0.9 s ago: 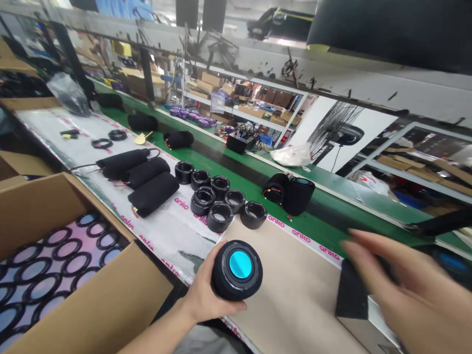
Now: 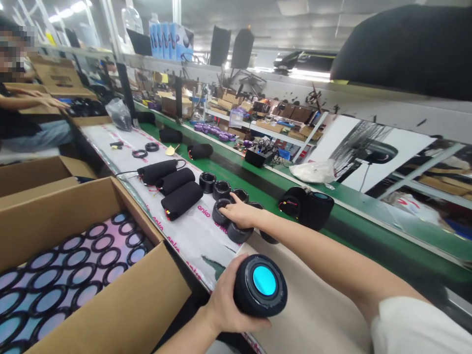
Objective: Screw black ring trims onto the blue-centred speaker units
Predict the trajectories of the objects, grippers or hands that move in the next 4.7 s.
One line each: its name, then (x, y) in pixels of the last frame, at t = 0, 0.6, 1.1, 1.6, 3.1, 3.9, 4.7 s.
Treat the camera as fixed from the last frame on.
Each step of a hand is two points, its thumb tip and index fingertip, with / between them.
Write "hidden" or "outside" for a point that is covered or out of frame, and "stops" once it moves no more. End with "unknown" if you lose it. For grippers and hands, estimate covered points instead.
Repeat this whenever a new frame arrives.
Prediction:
black speaker unit with blue centre: (260, 285) (252, 285) (243, 280) (238, 276) (237, 274) (317, 339) outside
stack of black ring trims: (222, 211) (247, 196) (317, 272) (320, 282) (323, 274) stops
stack of black ring trims: (240, 230) (268, 224) (357, 313) (362, 330) (358, 316) (347, 305) (363, 309)
left hand: (263, 326)/(244, 256) (258, 317)/(239, 257) (254, 304)/(232, 257) (250, 298)/(229, 262) (248, 298)/(232, 267) outside/(299, 296) outside/(332, 307)
right hand: (227, 225)/(223, 217) (265, 208)/(251, 205) (331, 291)/(323, 283) (338, 309)/(324, 293) (352, 296)/(332, 278) (338, 293)/(341, 283) outside/(398, 347)

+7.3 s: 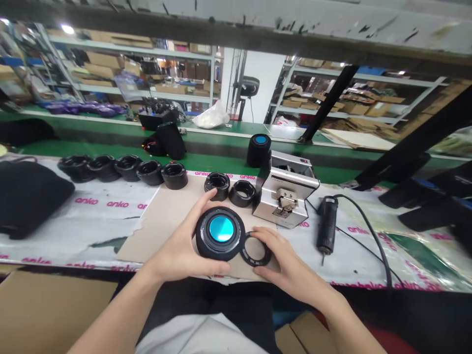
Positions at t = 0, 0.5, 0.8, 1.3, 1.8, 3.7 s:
black ring trim: (255, 249) (222, 229) stops
black corded electric screwdriver: (327, 224) (327, 224) (327, 224) (327, 224) (327, 224) (373, 223)
left hand: (232, 266)/(215, 192) (238, 267)/(219, 200) (239, 266)/(212, 190) (237, 265)/(211, 190) (238, 269)/(215, 193) (243, 237)/(234, 201)
right hand: (258, 266)/(252, 237) (221, 261)/(228, 195) (223, 262)/(230, 190) (229, 254)/(217, 188) (227, 265)/(213, 194) (392, 205)/(350, 204)

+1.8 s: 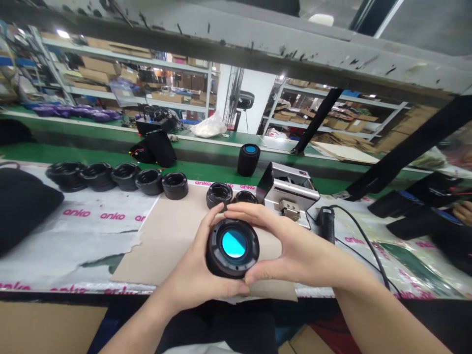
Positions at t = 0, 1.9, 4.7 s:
black speaker unit with blue centre: (232, 248) (239, 246) (263, 233)
black ring trim: (234, 246) (235, 242) (264, 232)
black corded electric screwdriver: (327, 224) (376, 235) (353, 148)
left hand: (252, 289)/(221, 206) (253, 253)/(241, 214) (281, 255)/(264, 208)
right hand: (243, 286)/(226, 209) (388, 217)/(348, 215) (408, 105)/(316, 117)

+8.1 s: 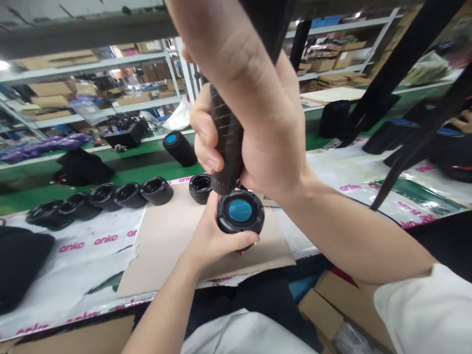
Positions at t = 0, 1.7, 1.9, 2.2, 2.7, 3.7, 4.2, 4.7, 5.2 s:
black speaker unit with blue centre: (240, 215) hidden (274, 124) stops
black speaker unit with blue centre: hidden (60, 164) (68, 171) (80, 183) (106, 210) (188, 226) (210, 248) (218, 226) (222, 227)
black ring trim: hidden hidden hidden hidden hidden (212, 187) (217, 196) (212, 224) (216, 221)
black corded electric screwdriver: (236, 98) hidden hidden hidden (197, 142) (251, 188) (258, 201) (256, 213) (254, 196)
left hand: (262, 233)/(236, 188) (105, 132)/(84, 130) unknown

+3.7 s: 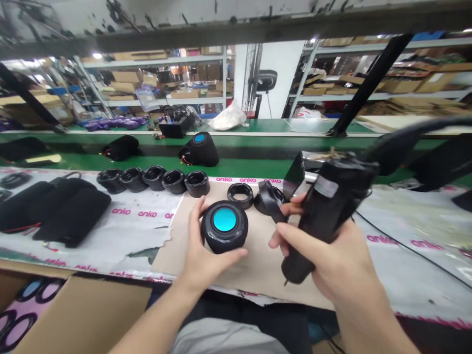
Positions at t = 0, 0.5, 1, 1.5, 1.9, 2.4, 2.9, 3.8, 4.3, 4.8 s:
black speaker unit with blue centre: (224, 227) (242, 257) (259, 240) (262, 242) (259, 240) (260, 236) (256, 235) (277, 235) (283, 235) (282, 233)
black ring trim: (271, 201) (271, 210) (265, 238) (268, 237) (264, 236) (264, 233) (270, 233) (296, 234) stops
black corded electric screwdriver: (324, 216) (323, 231) (325, 245) (327, 226) (303, 225) (294, 216) outside outside (412, 147) hidden
left hand: (243, 249)/(198, 194) (252, 309)/(243, 213) (277, 263)/(248, 209) (291, 267)/(233, 210) (290, 268)/(237, 208) (292, 265)/(263, 206) (294, 256)/(269, 208) (318, 259)/(292, 209) (325, 254)/(296, 209) (323, 254)/(296, 208)
right hand: (273, 218)/(291, 202) (278, 223)/(297, 210) (279, 261)/(282, 233) (277, 261)/(283, 213) (275, 264)/(273, 218) (278, 259)/(275, 223) outside outside unknown

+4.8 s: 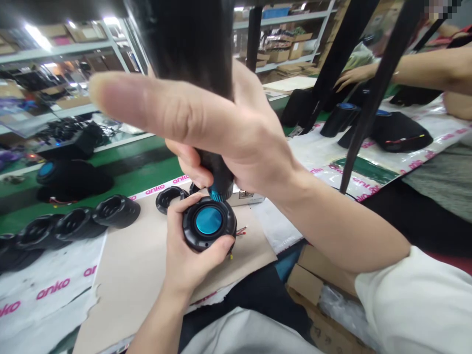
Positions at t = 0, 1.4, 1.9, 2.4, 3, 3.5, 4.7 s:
black speaker unit with blue centre: (209, 224) (208, 226) (214, 238) (207, 225) stops
black corded electric screwdriver: hidden hidden hidden hidden (251, 140) (250, 126) (142, 117)
left hand: (233, 232)/(201, 199) (231, 260)/(198, 192) (242, 242)/(214, 221) (236, 250)/(200, 198) (234, 244)/(199, 196) stops

